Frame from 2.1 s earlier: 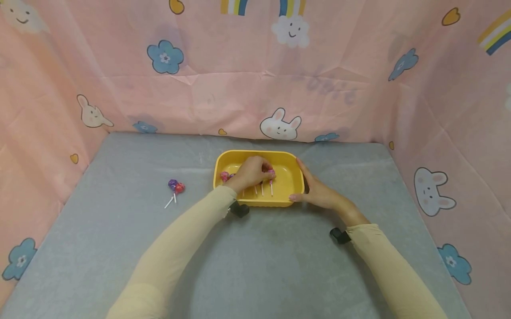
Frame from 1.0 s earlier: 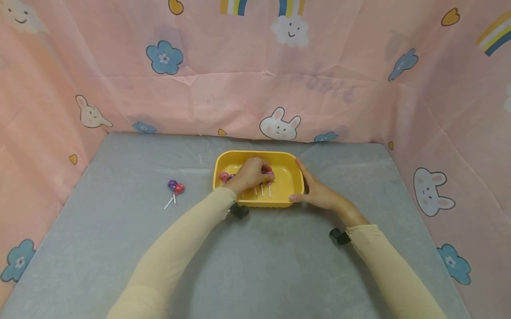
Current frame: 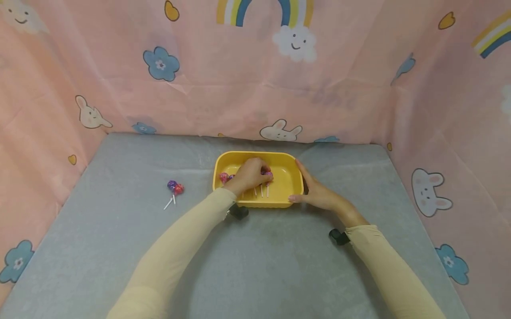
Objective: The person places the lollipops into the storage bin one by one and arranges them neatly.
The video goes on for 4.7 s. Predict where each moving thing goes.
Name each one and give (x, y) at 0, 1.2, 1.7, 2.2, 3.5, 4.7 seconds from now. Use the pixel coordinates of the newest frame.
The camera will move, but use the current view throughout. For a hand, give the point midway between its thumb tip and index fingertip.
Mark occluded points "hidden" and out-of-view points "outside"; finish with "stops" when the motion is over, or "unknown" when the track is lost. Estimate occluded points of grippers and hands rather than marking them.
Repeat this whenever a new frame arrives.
left hand: (279, 176) (278, 175) (276, 170) (268, 156) (205, 152) (182, 176)

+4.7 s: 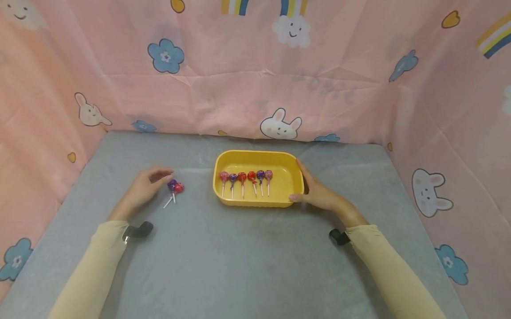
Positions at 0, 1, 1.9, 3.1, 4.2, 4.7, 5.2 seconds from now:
purple lollipop: (173, 188) (173, 187) (174, 186) (177, 179) (192, 171) (203, 168) (214, 166)
left hand: (182, 174) (182, 180) (182, 182) (185, 173) (201, 166) (212, 162) (222, 160)

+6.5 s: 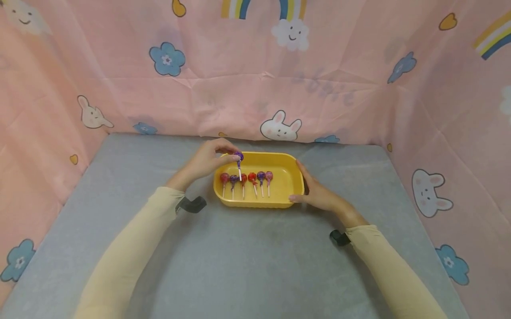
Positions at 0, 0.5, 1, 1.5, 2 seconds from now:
purple lollipop: (240, 162) (247, 163) (257, 164) (267, 167) (273, 168)
left hand: (248, 156) (255, 157) (265, 159) (274, 161) (280, 163)

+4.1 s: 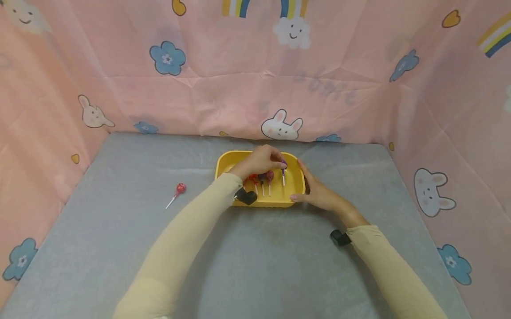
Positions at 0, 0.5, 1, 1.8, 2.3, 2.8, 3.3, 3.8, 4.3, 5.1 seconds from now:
purple lollipop: (283, 170) (282, 173) (282, 177) stops
left hand: (292, 165) (291, 169) (291, 173) stops

